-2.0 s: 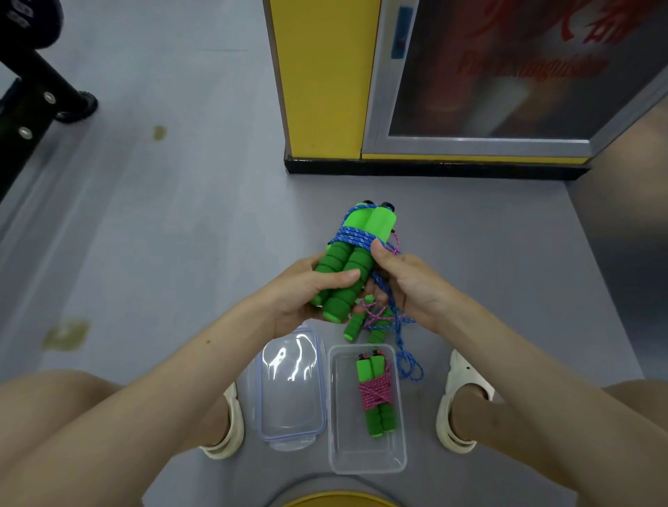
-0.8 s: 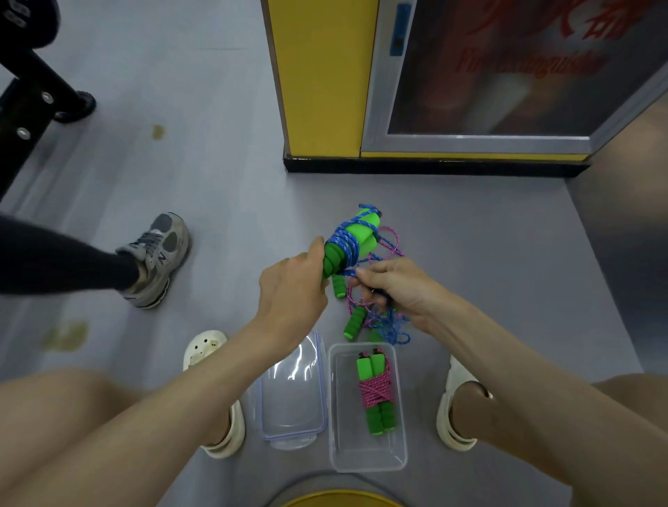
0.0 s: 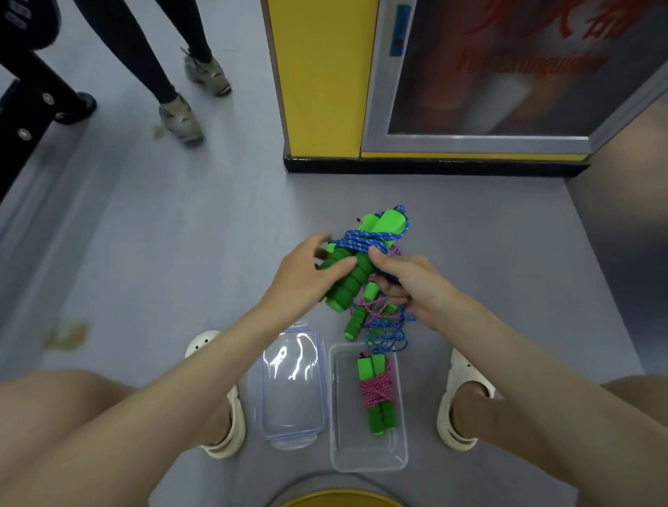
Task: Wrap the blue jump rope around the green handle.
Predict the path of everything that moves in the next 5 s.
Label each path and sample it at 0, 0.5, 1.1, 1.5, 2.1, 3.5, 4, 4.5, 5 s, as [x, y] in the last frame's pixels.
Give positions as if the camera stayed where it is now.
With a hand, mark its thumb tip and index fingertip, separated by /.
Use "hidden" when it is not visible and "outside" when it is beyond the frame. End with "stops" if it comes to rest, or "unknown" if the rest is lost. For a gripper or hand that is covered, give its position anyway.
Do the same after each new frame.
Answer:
blue jump rope with green handles: [364, 251] [348, 247] [351, 240] [369, 244] [362, 257] [360, 250] [351, 249] [355, 251] [370, 246]
left hand: [355, 254]/[341, 234] [349, 282]/[338, 257] [328, 264]/[324, 226] [323, 291]/[340, 238] [367, 264]/[365, 267] [366, 279]/[359, 241] [354, 281]/[344, 229] [337, 274]/[326, 257] [339, 297]/[341, 242]
right hand: [365, 249]/[379, 274] [359, 273]/[356, 286] [354, 270]/[345, 286] [356, 238]/[353, 280] [361, 250]/[363, 285] [364, 266]/[364, 281] [368, 290]/[372, 284] [356, 285]/[354, 291] [361, 248]/[371, 278]

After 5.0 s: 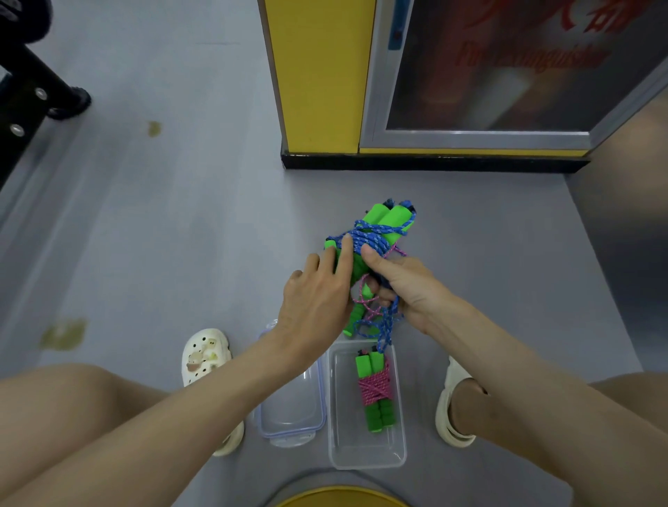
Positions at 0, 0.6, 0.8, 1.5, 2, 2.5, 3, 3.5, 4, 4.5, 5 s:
blue jump rope with green handles: [367, 244] [349, 257] [336, 261] [345, 256] [347, 258] [357, 253] [361, 256] [376, 249] [343, 250] stops
left hand: [337, 295]/[338, 239] [360, 271]/[361, 267] [350, 279]/[340, 266] [357, 273]/[357, 267] [355, 285]/[339, 258] [346, 294]/[342, 244] [334, 283]/[332, 249] [381, 296]/[361, 244] [352, 278]/[343, 264] [346, 283]/[333, 265] [349, 278]/[337, 259]
right hand: [358, 246]/[368, 277] [354, 262]/[351, 294] [353, 293]/[363, 305] [357, 296]/[343, 277] [355, 288]/[355, 302] [358, 295]/[360, 297] [355, 279]/[349, 295] [370, 247]/[380, 277] [354, 254]/[355, 299] [355, 287]/[355, 295] [366, 275]/[365, 293]

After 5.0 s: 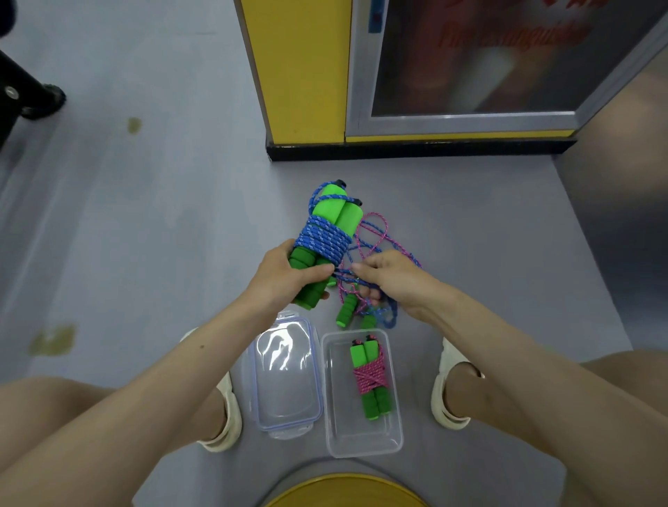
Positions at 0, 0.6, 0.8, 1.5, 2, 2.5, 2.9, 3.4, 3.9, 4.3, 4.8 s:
blue jump rope with green handles: [324, 241] [334, 253] [339, 251] [328, 259] [318, 260] [326, 261] [337, 261] [329, 259] [330, 261] [336, 259] [358, 258]
left hand: [335, 269]/[323, 251] [294, 279]/[309, 241] [295, 279]/[314, 233] [336, 264]/[334, 256] [333, 284]/[316, 266] [314, 271]/[306, 249] [347, 279]/[325, 246] [338, 276]/[341, 265] [342, 287]/[318, 245] [308, 311]/[312, 257] [323, 265]/[341, 237]
right hand: [352, 265]/[352, 284] [335, 247]/[331, 275] [347, 225]/[334, 271] [348, 243]/[336, 262] [343, 253]/[343, 284] [329, 262]/[337, 283] [346, 242]/[353, 266] [348, 237]/[356, 262] [349, 270]/[347, 291] [344, 256]/[340, 282] [353, 234]/[370, 266]

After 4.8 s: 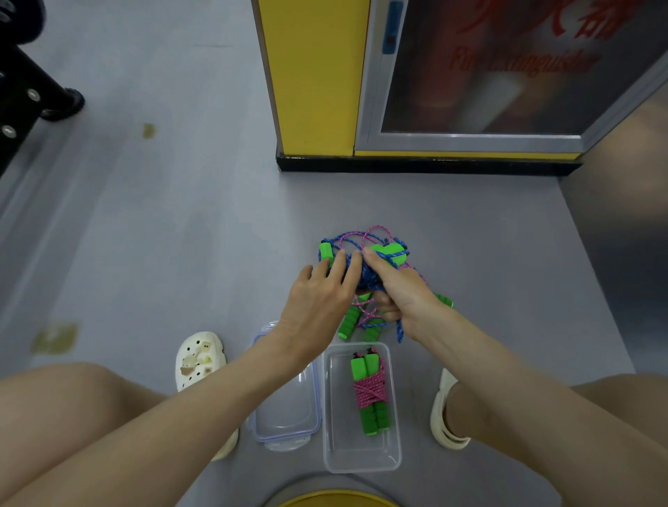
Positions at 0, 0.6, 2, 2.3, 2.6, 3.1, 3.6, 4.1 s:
blue jump rope with green handles: [365, 272] [340, 269] [337, 266] [337, 271] [330, 271] [330, 284] [328, 277] [329, 283]
left hand: [331, 277]/[349, 250] [352, 292]/[349, 275] [354, 298]/[333, 242] [352, 306]/[339, 245] [349, 284]/[338, 250] [341, 275]/[338, 272] [329, 273]/[332, 260] [331, 276]/[335, 270]
right hand: [361, 247]/[377, 280] [353, 253]/[374, 287] [355, 263]/[358, 262] [357, 261]/[354, 255] [348, 265]/[348, 256] [344, 278]/[349, 268] [344, 270]/[352, 252] [340, 278]/[335, 269]

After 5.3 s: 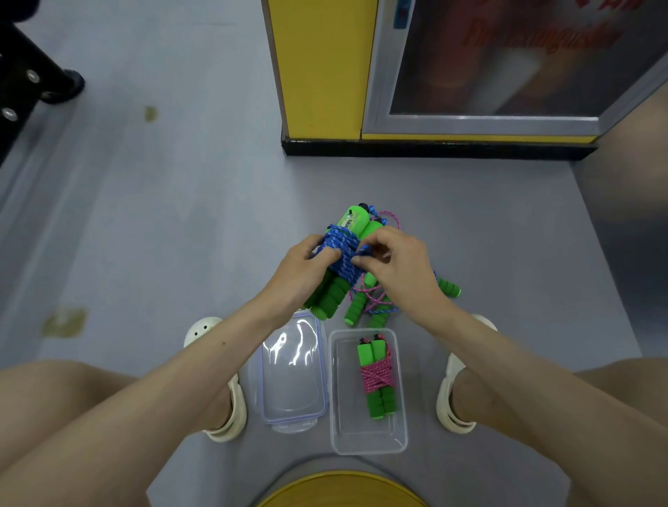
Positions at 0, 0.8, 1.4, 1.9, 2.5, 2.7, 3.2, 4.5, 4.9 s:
blue jump rope with green handles: [342, 257] [346, 255] [344, 249] [344, 260] [345, 263] [348, 270] [343, 264] [343, 260] [339, 259]
left hand: [338, 251]/[342, 239] [350, 252]/[347, 232] [338, 237]/[342, 238] [342, 249]/[345, 251] [345, 252]/[345, 258] [350, 258]/[344, 265] [341, 249]/[343, 255] [344, 247]/[338, 259] [343, 245]/[336, 256]
right hand: [352, 260]/[358, 253] [354, 255]/[359, 252] [358, 246]/[367, 234] [356, 255]/[349, 247] [360, 257]/[350, 250] [358, 268]/[366, 247] [354, 258]/[349, 253] [356, 261]/[350, 247] [351, 260]/[348, 252]

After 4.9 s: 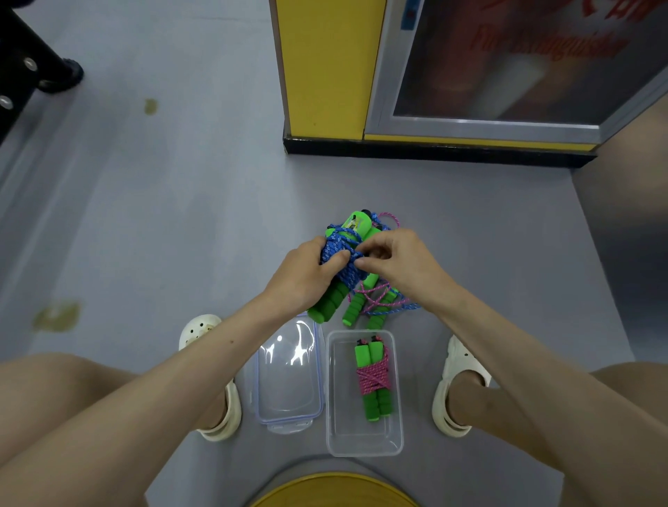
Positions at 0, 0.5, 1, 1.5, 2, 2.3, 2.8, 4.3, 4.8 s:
blue jump rope with green handles: [342, 260] [347, 268] [349, 262] [350, 265] [342, 285] [351, 280] [343, 286] [355, 283] [354, 286]
left hand: [346, 246]/[339, 257] [353, 257]/[343, 258] [349, 248]/[345, 255] [354, 253]/[341, 251] [345, 263]/[343, 271] [353, 270]/[358, 271] [356, 268]/[359, 272] [359, 274]/[373, 271] [358, 281]/[368, 279]
right hand: [354, 262]/[351, 253] [351, 275]/[363, 267] [359, 248]/[369, 244] [368, 255]/[374, 258] [361, 273]/[365, 276] [373, 271]/[376, 271] [362, 277]/[362, 276] [379, 265]/[380, 271] [378, 280]/[381, 276]

